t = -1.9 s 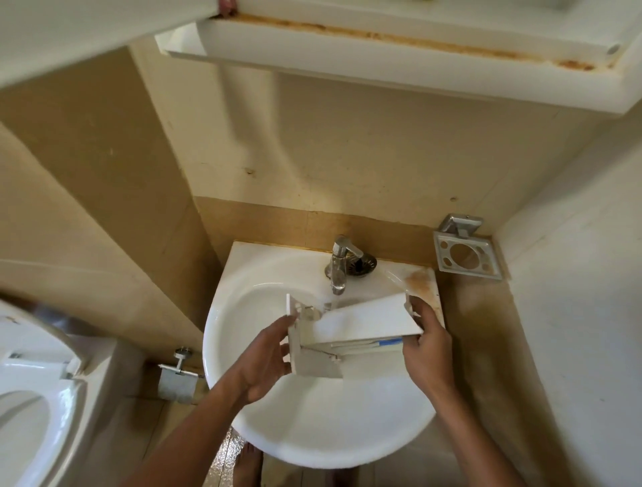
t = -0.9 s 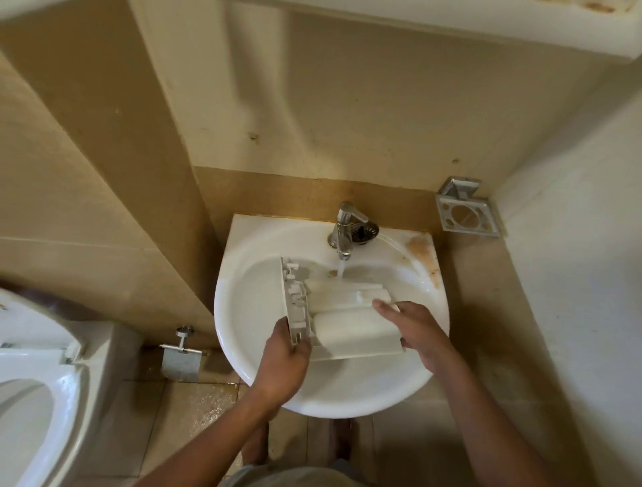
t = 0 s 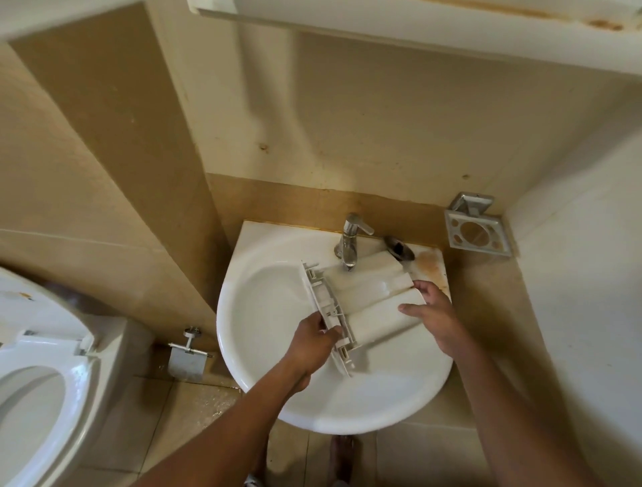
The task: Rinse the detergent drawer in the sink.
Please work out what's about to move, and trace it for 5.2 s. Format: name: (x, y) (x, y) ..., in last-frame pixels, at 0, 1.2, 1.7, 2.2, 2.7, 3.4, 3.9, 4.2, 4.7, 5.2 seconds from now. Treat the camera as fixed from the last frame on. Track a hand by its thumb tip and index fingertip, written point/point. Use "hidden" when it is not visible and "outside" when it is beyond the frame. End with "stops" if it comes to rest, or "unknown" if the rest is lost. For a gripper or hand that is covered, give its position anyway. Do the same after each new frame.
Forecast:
white detergent drawer with blue insert: (361, 303) (341, 320) (342, 316) (346, 314) (346, 315) (356, 315) (359, 320) (336, 322) (344, 332) (349, 328)
round metal sink strainer: (399, 248) (409, 261) (405, 257) (430, 255) (482, 229) stops
left hand: (336, 331)/(343, 320) (317, 364)/(321, 356) (320, 360)/(326, 352) (324, 357)/(331, 347) (323, 358)/(329, 348) (346, 359)/(348, 347) (382, 360)/(374, 357) (370, 360)/(374, 353) (273, 312)/(279, 321) (331, 305)/(326, 317)
right hand: (399, 310)/(407, 286) (400, 283)/(404, 286) (407, 276)/(411, 277) (444, 267)/(446, 267) (495, 234)/(499, 244) (372, 307)/(398, 305) (376, 313)/(386, 306) (351, 310)/(363, 292) (358, 317)/(362, 305) (365, 313)/(362, 302)

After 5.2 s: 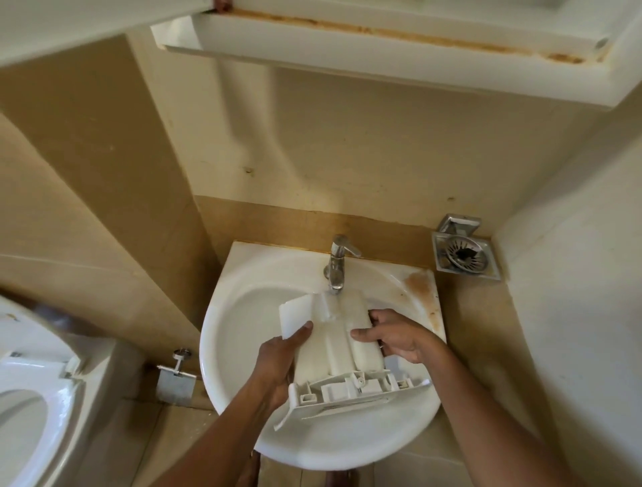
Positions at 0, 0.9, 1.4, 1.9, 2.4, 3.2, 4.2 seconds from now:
white detergent drawer with blue insert: (336, 353) (327, 341) (348, 360) (368, 359) (368, 359) (368, 359) (335, 359)
left hand: (315, 331)/(312, 342) (300, 331)/(321, 334) (305, 351)/(301, 353) (312, 309)/(325, 307) (327, 290)/(340, 288) (314, 302)/(325, 296) (299, 328)/(286, 339)
right hand: (352, 338)/(350, 326) (371, 346)/(362, 341) (396, 351)/(385, 349) (331, 311)/(327, 308) (336, 288)/(324, 284) (327, 291)/(315, 291) (344, 358)/(349, 353)

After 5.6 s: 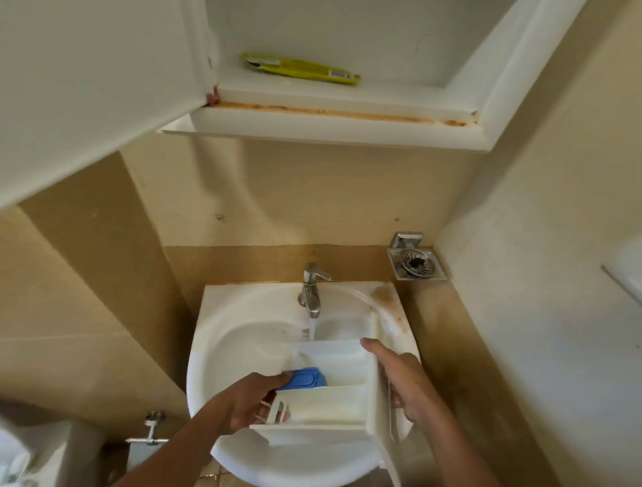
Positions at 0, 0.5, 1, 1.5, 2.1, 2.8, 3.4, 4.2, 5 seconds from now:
white detergent drawer with blue insert: (336, 390) (316, 356) (332, 377) (350, 379) (343, 374) (327, 375) (327, 373) (317, 376) (333, 383)
left hand: (293, 377)/(290, 394) (269, 333)/(262, 353) (282, 358)/(286, 367) (319, 356)/(319, 368) (286, 342)/(300, 355) (284, 370)/(297, 341) (286, 366)/(298, 340) (283, 359)/(290, 345) (268, 353)/(294, 404)
right hand: (361, 344)/(373, 365) (339, 302)/(335, 319) (359, 350)/(365, 363) (373, 345)/(378, 342) (382, 353)/(382, 361) (332, 408)/(332, 410) (327, 408)/(330, 410) (324, 380)/(330, 397) (357, 342)/(360, 352)

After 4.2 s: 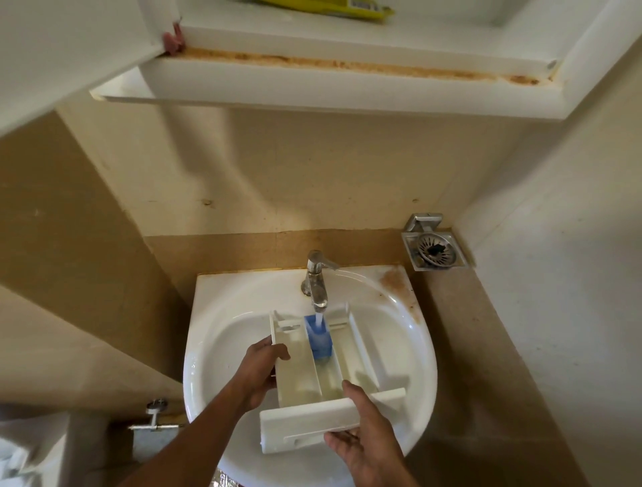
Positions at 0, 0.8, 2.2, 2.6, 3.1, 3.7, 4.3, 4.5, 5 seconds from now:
white detergent drawer with blue insert: (325, 374) (344, 383) (331, 353) (329, 356) (320, 363) (328, 401) (339, 364) (359, 365) (349, 364)
left hand: (288, 358)/(295, 342) (271, 360)/(302, 412) (346, 368)/(334, 366) (341, 375)/(328, 369) (328, 384)/(319, 384) (284, 430)/(286, 422) (290, 344)/(300, 350) (299, 350)/(308, 353) (287, 355)/(304, 362)
right hand: (334, 386)/(341, 400) (370, 340)/(370, 346) (336, 300)/(354, 309) (348, 281)/(340, 280) (351, 292)/(337, 286) (371, 375)/(385, 379) (383, 372)/(375, 359) (401, 371)/(390, 367) (372, 365)/(391, 329)

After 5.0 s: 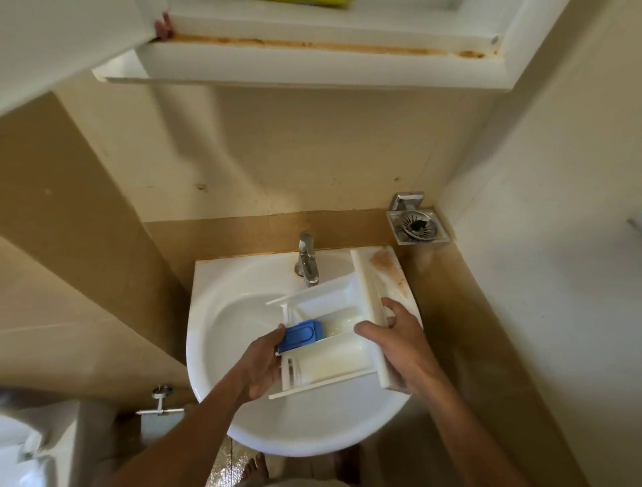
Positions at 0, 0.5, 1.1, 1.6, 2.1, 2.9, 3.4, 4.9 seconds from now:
white detergent drawer with blue insert: (339, 331) (339, 306) (337, 302) (361, 293) (389, 298) (336, 350) (341, 386) (378, 397)
left hand: (282, 329)/(299, 335) (302, 331)/(310, 335) (297, 328)/(302, 326) (318, 329)/(320, 323) (339, 333)/(314, 303) (301, 351)/(286, 334) (311, 410)/(311, 395) (303, 403)/(306, 395)
right hand: (357, 326)/(376, 297) (326, 343)/(347, 265) (336, 365)/(328, 266) (390, 356)/(359, 265) (405, 370)/(390, 253) (351, 329)/(333, 338) (402, 361)/(362, 342) (479, 369)/(444, 378)

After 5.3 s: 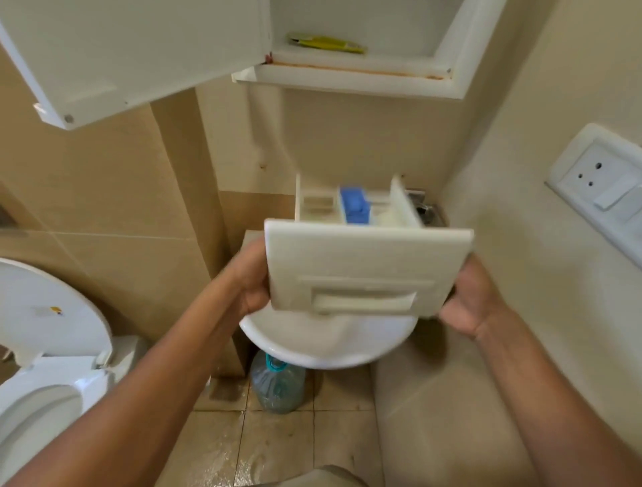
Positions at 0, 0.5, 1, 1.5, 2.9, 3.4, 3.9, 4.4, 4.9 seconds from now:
white detergent drawer with blue insert: (361, 251) (359, 306) (348, 347) (353, 309) (344, 348) (363, 309) (339, 313) (368, 176) (347, 261)
left hand: (303, 228)/(313, 243) (315, 274)/(321, 290) (316, 314)/(317, 326) (314, 281)/(322, 283) (310, 330)/(309, 336) (353, 275)/(320, 196) (307, 275)/(309, 290) (298, 172)/(298, 197) (298, 266)/(308, 264)
right hand: (437, 243)/(409, 230) (402, 277)/(382, 289) (385, 321)/(367, 326) (405, 285)/(387, 292) (371, 327)/(362, 341) (379, 272)/(349, 266) (349, 239)/(332, 206) (417, 192)/(406, 196) (381, 279)/(371, 277)

